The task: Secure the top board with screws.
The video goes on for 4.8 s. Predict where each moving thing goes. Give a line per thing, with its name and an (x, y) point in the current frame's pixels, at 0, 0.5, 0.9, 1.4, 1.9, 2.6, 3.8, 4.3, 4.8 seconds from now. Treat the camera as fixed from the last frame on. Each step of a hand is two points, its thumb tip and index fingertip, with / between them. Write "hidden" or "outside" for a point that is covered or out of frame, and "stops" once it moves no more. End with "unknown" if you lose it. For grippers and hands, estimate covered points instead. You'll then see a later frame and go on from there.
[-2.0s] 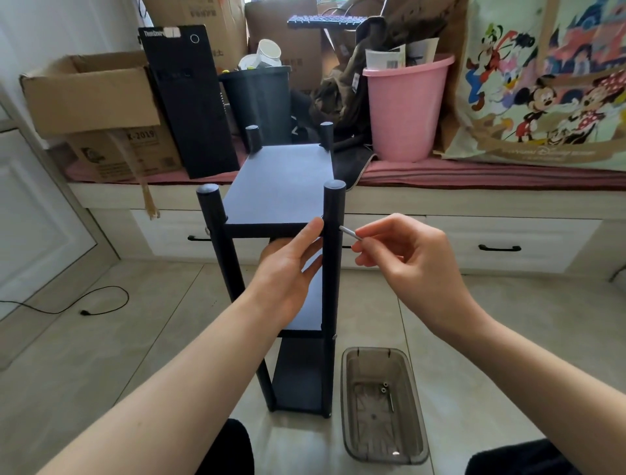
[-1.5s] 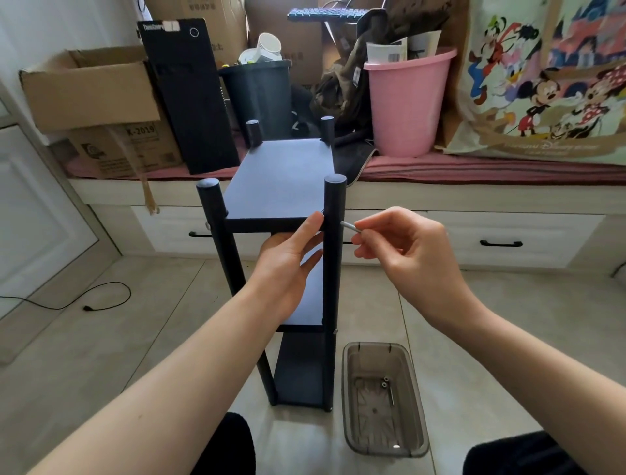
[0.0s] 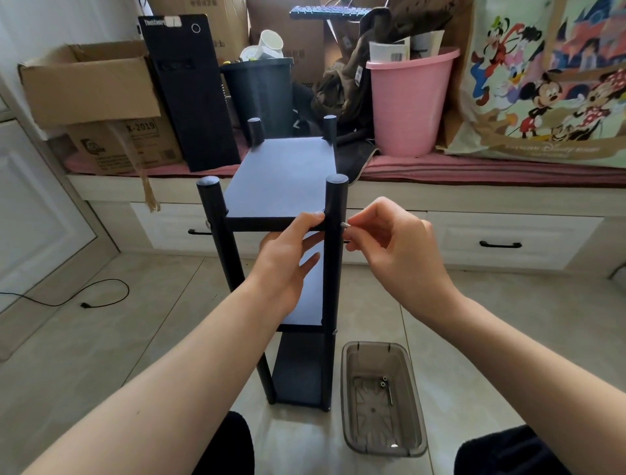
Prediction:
left hand: (318, 215)/(329, 217) (319, 216)/(326, 215) (319, 216)/(323, 214) (317, 216)/(322, 214) (318, 213)/(322, 212) (303, 216)/(297, 239) (340, 225)/(320, 203) stops
right hand: (349, 230)/(352, 230) (347, 228)/(347, 225) (347, 225)/(352, 229) (343, 227)/(348, 223) (342, 226)/(347, 225) (332, 224)/(321, 195) (342, 179)/(333, 194) (328, 138)/(332, 158) (335, 148)/(329, 148)

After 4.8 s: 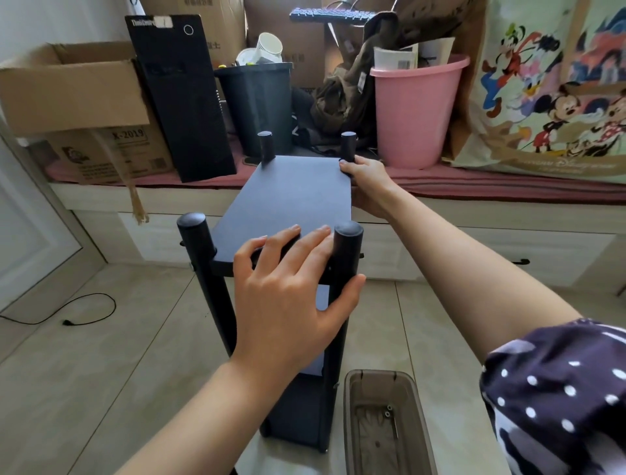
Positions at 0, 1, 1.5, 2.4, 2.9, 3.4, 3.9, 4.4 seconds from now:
black three-tier shelf rack: (290, 290) (293, 301) (306, 308) (331, 275) (349, 272) (349, 271) (332, 288) (295, 311)
translucent gray plastic bin: (388, 427) (388, 427) (388, 427) (402, 428) (414, 421) (417, 416) stops
left hand: (354, 268)/(328, 240) (353, 266)/(328, 238) (353, 265)/(326, 241) (360, 259)/(333, 247) (376, 257)/(348, 245) (375, 257)/(344, 243) (375, 261)/(349, 249) (367, 260)/(341, 229)
right hand: (341, 166)/(333, 166) (389, 233)/(375, 242) (405, 405)/(401, 408) (395, 398)/(390, 397) (409, 391)/(401, 391) (409, 390)/(404, 390) (403, 374)/(411, 382) (357, 303)/(352, 308)

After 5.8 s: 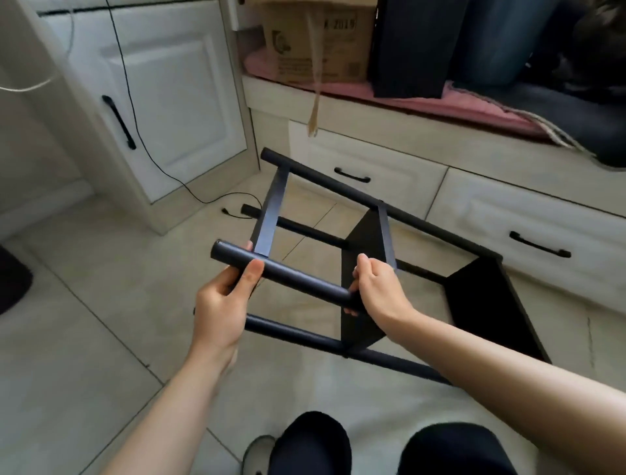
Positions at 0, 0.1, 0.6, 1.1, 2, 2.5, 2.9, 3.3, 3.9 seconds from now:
black three-tier shelf rack: (377, 279) (370, 287) (346, 306) (338, 314) stops
small metal nut: hidden hidden hidden (271, 326) (275, 363) (255, 367) hidden hidden hidden
left hand: (259, 258)/(257, 247) (252, 283)/(250, 273) (240, 345)/(242, 336) (244, 382)/(244, 361) (246, 392)/(257, 343) (248, 390)/(257, 347) stops
right hand: (361, 255)/(353, 279) (348, 272)/(345, 295) (320, 306)/(321, 324) (271, 324)/(271, 329) (276, 365)/(275, 366) (254, 364)/(253, 369) (247, 373)/(244, 373) (246, 376)/(245, 378) (246, 377)/(244, 384)

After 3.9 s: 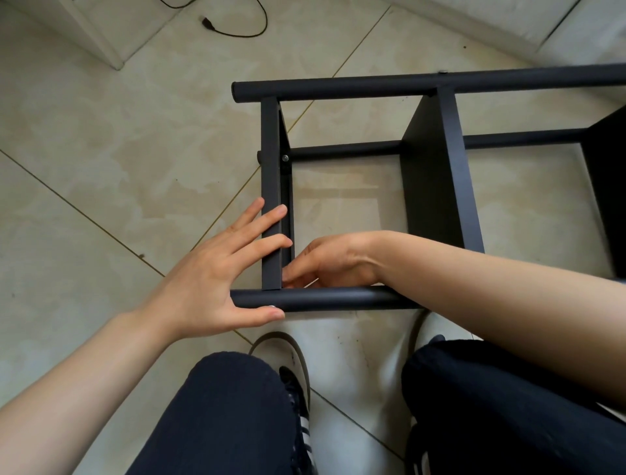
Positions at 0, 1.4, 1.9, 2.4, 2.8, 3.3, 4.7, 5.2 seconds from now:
left hand: (287, 306)/(291, 242) (286, 305)/(283, 216) stops

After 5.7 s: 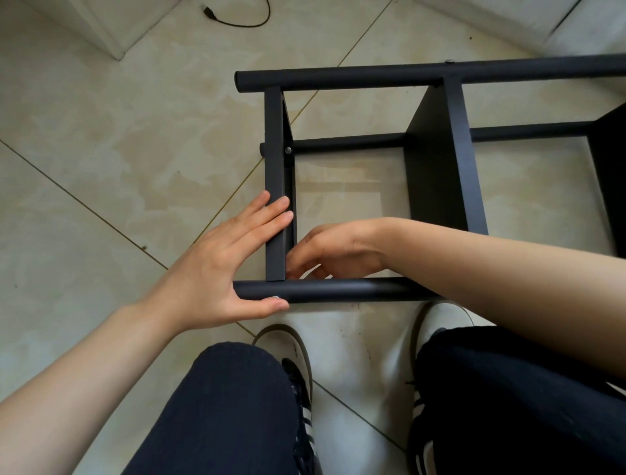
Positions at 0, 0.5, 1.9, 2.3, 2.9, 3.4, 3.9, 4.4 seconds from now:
black three-tier shelf rack: (446, 179) (446, 179) (458, 188) (476, 181) outside hidden hidden hidden
left hand: (289, 296)/(288, 212) (289, 296)/(288, 212) (269, 279)/(274, 260) (271, 256)/(281, 240) unknown
right hand: (284, 272)/(282, 282) (285, 275)/(280, 283) (351, 285)/(354, 272) (365, 268)/(354, 258) outside unknown

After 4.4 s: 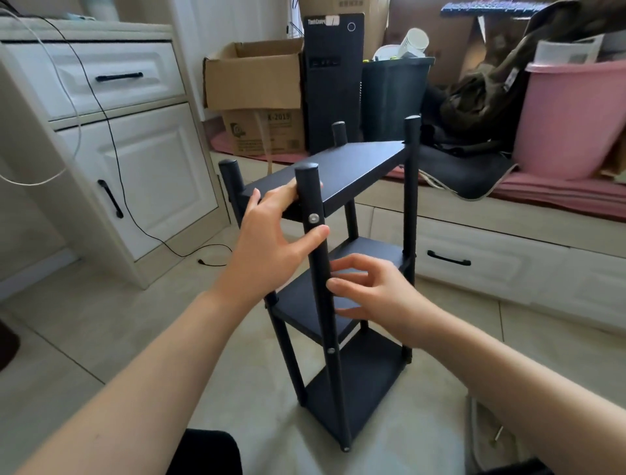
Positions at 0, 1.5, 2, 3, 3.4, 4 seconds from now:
black three-tier shelf rack: (337, 284) (349, 276) (373, 293) stops
left hand: (324, 225)/(317, 181) (264, 209)/(252, 169) (275, 197)/(262, 174) (464, 222)/(469, 238) (464, 221)/(465, 235) (459, 223)/(459, 238)
right hand: (329, 282)/(323, 270) (431, 243)/(440, 227) (454, 293)/(459, 272) (469, 271)/(469, 276) (540, 202)/(529, 232) (479, 192)/(500, 215)

